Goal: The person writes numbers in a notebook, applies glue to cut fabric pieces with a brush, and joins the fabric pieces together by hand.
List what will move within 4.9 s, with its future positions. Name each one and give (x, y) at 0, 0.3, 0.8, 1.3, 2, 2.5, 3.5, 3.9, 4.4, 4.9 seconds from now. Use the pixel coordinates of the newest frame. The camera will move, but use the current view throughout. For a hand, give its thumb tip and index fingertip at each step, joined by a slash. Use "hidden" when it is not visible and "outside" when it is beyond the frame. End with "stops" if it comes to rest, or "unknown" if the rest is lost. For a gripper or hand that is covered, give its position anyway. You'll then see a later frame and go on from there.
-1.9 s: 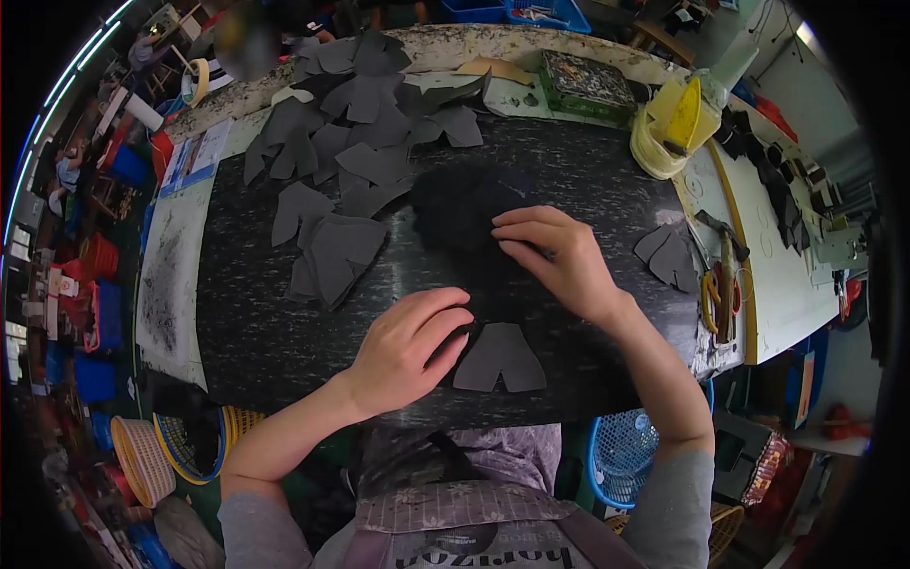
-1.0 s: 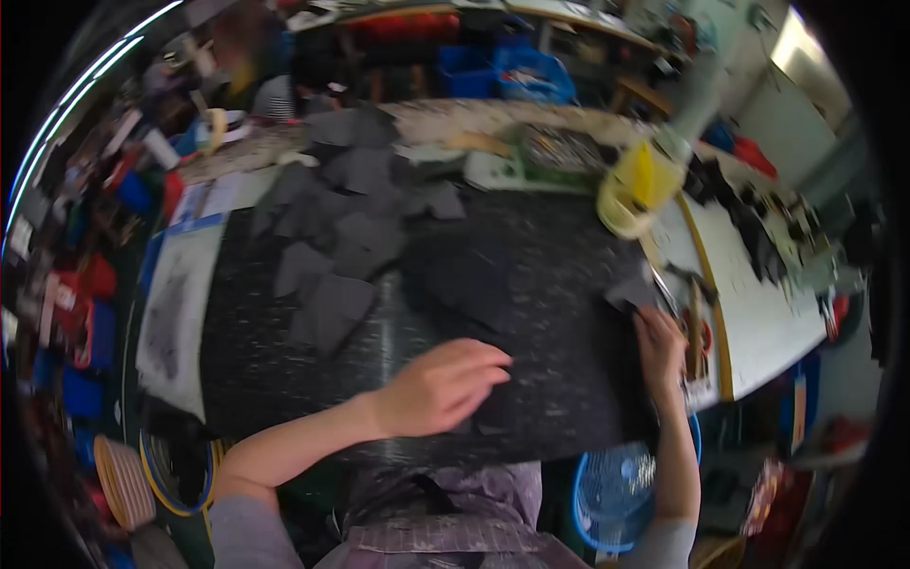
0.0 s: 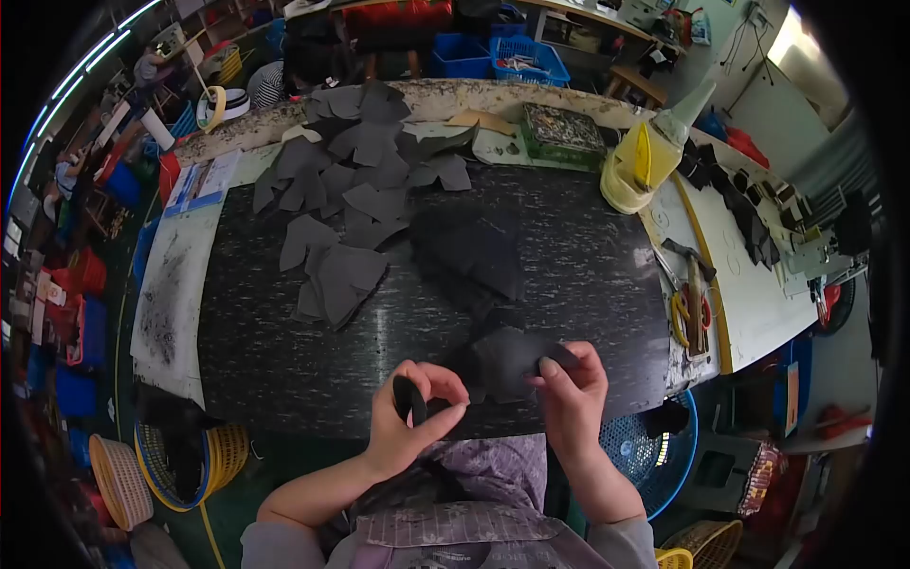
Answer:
black fabric piece: (481, 346) (481, 346) (481, 346) (481, 346) (466, 360) (467, 430) (617, 271) stops
gray notched fabric piece: (518, 361) (493, 434) (503, 358) (498, 354) (482, 381) (454, 454) (616, 284) stops
gray notched fabric piece: (409, 398) (432, 444) (477, 348) (452, 354) (415, 362) (412, 366) (474, 284) (453, 236) (481, 385) (491, 368)
black fabric piece: hidden hidden hidden hidden hidden hidden (453, 232) (488, 353) (490, 337) (490, 337)
left hand: (454, 412)/(424, 403) (462, 451)/(441, 442) (481, 362)/(474, 340) (470, 397)/(469, 385) (407, 346)/(417, 344) (408, 352)/(421, 351) (467, 298)/(473, 285) (433, 220)/(453, 225) (471, 395)/(479, 375) (471, 393)/(478, 367)
right hand: (546, 365)/(556, 356) (514, 459)/(539, 425) (512, 369)/(517, 362) (515, 364)/(524, 352) (480, 414)/(466, 373) (475, 459)/(458, 440) (469, 250)/(467, 243) (483, 414)/(479, 381) (502, 418)/(530, 358) (513, 383)/(513, 374)

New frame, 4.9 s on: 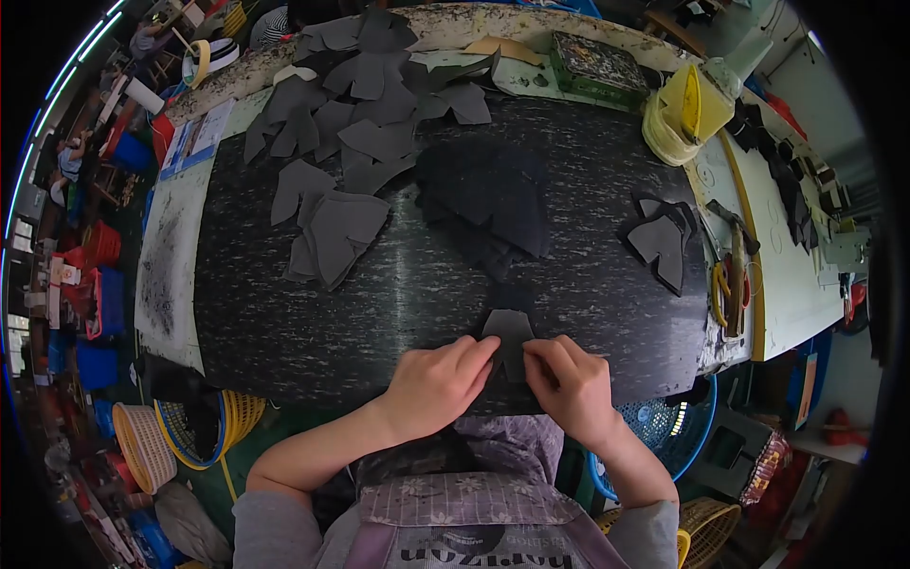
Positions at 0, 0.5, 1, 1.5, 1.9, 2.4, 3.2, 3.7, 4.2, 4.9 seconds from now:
black fabric piece: (486, 192) (480, 175) (503, 332) (484, 337) (484, 337) (484, 337) (484, 337) (484, 337) (504, 303) hidden
gray notched fabric piece: (348, 228) (348, 228) (348, 228) (334, 239) (337, 249) (399, 384) (478, 471) (491, 346) (490, 338) (666, 266)
gray notched fabric piece: hidden hidden hidden hidden hidden hidden (286, 369) (447, 367) (444, 302) (440, 202)
black fabric piece: hidden hidden hidden hidden hidden hidden hidden hidden (481, 189) (561, 152)
left hand: (484, 367)/(493, 338) (484, 340)/(498, 312) (484, 248)/(497, 212) (326, 248)/(294, 196) (338, 269)/(321, 216) (274, 317)/(347, 237) (332, 359)/(321, 373) (464, 362)/(469, 344) (487, 400)/(495, 380) (436, 191)/(443, 169)
right hand: (533, 357)/(533, 348) (498, 222)/(495, 200) (494, 397)/(487, 384) (345, 234)/(336, 206) (346, 235)/(333, 225) (425, 368)/(405, 353) (509, 459)/(519, 456) (512, 346)/(521, 318) (511, 340)/(528, 314) (595, 181)/(587, 163)

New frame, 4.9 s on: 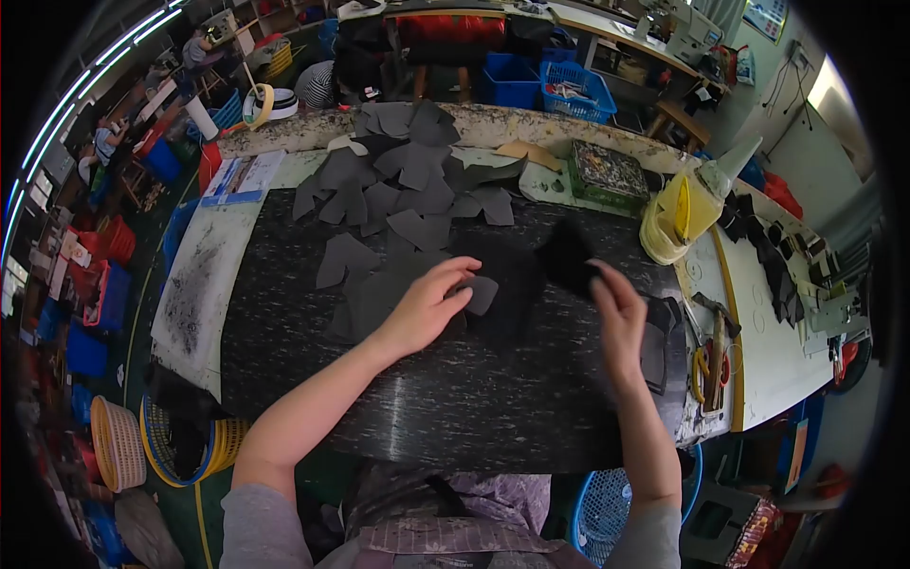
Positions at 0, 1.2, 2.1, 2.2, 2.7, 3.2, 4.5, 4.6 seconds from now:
gray notched fabric piece: (473, 294) (518, 399) (490, 414) hidden hidden hidden hidden hidden
black fabric piece: (569, 257) (512, 368) hidden hidden hidden hidden hidden hidden
black fabric piece: hidden (496, 279) (567, 368) (482, 406) hidden hidden hidden hidden
gray notched fabric piece: hidden (385, 303) (385, 303) (386, 297) (376, 309) (361, 153) (330, 351) (330, 345)
left hand: (468, 283)/(474, 265) (496, 415)/(505, 386) (458, 348)/(463, 314) (409, 344)/(409, 310) (373, 336)/(357, 295) (363, 341)/(350, 278) (319, 327)/(338, 317) (321, 322)/(339, 315)
right hand: (593, 283)/(588, 267) (541, 426)/(548, 398) (553, 377)/(558, 345) (504, 412)/(504, 374) (382, 306)/(371, 284) (362, 115)/(370, 115) (339, 357)/(314, 348) (353, 369)/(326, 363)

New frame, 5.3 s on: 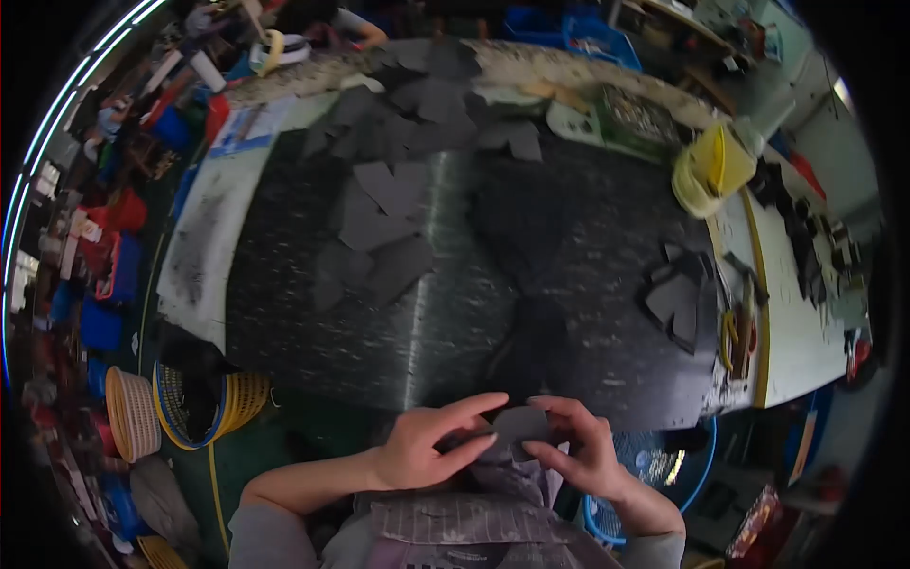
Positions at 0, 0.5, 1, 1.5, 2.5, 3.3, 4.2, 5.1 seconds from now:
black fabric piece: (529, 349) (529, 349) (540, 321) hidden hidden hidden hidden hidden
gray notched fabric piece: (518, 432) (547, 354) (524, 366) (692, 301) stops
black fabric piece: hidden hidden (531, 220) (514, 201) (529, 337) (529, 337) (529, 337) hidden
bunch of gray fabric pieces: hidden hidden (499, 134) (499, 134) (509, 123) (372, 241) (378, 249) (378, 249)
gray notched fabric piece: hidden hidden hidden hidden (552, 79) (592, 261) (544, 340) (534, 339)
left hand: (488, 440)/(504, 387) (531, 364)/(549, 324) (521, 379)/(509, 356) (527, 285)/(539, 254) (339, 59)/(353, 29) (350, 268)/(335, 214) (514, 361)/(524, 306) (514, 355)/(531, 294)
right hand: (527, 452)/(540, 393) (570, 366)/(572, 355) (532, 369)/(552, 332) (569, 221)/(554, 195) (575, 96)/(557, 100) (614, 269)/(626, 289) (565, 364)/(577, 339) (521, 236)/(516, 212)

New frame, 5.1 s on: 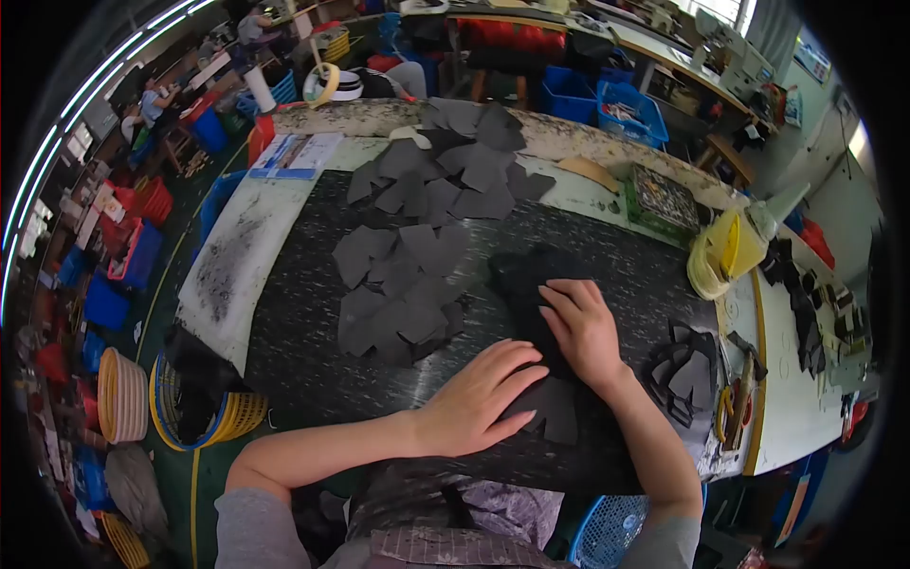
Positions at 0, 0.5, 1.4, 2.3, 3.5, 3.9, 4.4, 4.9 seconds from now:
black fabric piece: (537, 289) (548, 405) (548, 405) (548, 405) hidden hidden hidden hidden
gray notched fabric piece: hidden (387, 329) (502, 450) (516, 521) (554, 412) (554, 412) hidden hidden
black fabric piece: hidden hidden hidden (548, 296) (550, 285) (649, 236) (583, 379) (583, 379)
gray notched fabric piece: hidden hidden (460, 449) (477, 437) hidden hidden (520, 385) (551, 402)
left hand: (529, 421)/(551, 370) (391, 339)/(385, 285) (467, 459)/(500, 427) (472, 420)/(486, 416) (513, 384)/(514, 364) (549, 338)/(542, 315) (544, 474)/(575, 412) (532, 408)/(558, 364)
right hand: (547, 313)/(546, 291) (574, 436)/(585, 405) (523, 460)/(527, 446) (535, 555)/(533, 545) (537, 340)/(544, 310) (674, 275)/(665, 267) (530, 457)/(515, 421) (570, 423)/(616, 377)

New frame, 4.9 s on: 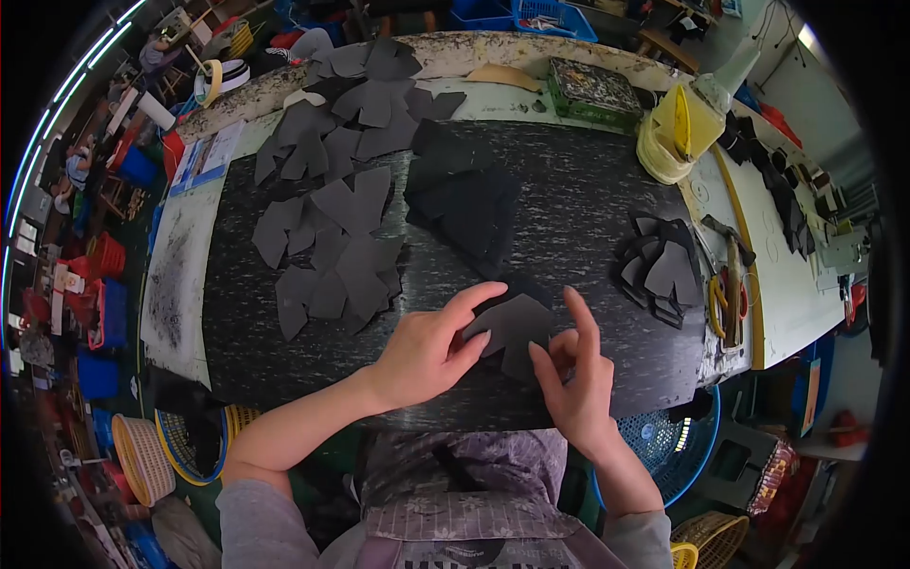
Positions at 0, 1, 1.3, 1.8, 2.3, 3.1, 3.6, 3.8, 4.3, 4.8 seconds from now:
gray notched fabric piece: (512, 331) (674, 263) (676, 272) stops
black fabric piece: (442, 152) (442, 152) (436, 157) (436, 125) (485, 402) (491, 365) (491, 365) (491, 365) hidden hidden
gray notched fabric piece: hidden hidden hidden (352, 200) (346, 201) (418, 291) (487, 396) (486, 393) (492, 405) hidden
black fabric piece: hidden hidden hidden hidden (478, 220) (478, 220) (478, 220) (478, 220) (469, 212) (491, 380)
left hand: (483, 345)/(498, 288) (466, 293)/(470, 250) (498, 313)/(503, 245) (497, 262)/(503, 228) (316, 202)/(304, 167) (381, 352)/(354, 284) (463, 404)/(467, 358) (464, 403)/(470, 362) (485, 396)/(492, 357) (462, 283)/(470, 238)
right hand: (535, 351)/(574, 289) (651, 240)/(662, 194) (420, 183)/(425, 143) (434, 112)/(448, 97) (514, 442)/(491, 397) (425, 300)/(434, 273) (509, 406)/(513, 386) (508, 405)/(506, 387) (487, 259)/(477, 236) (527, 416)/(518, 396)

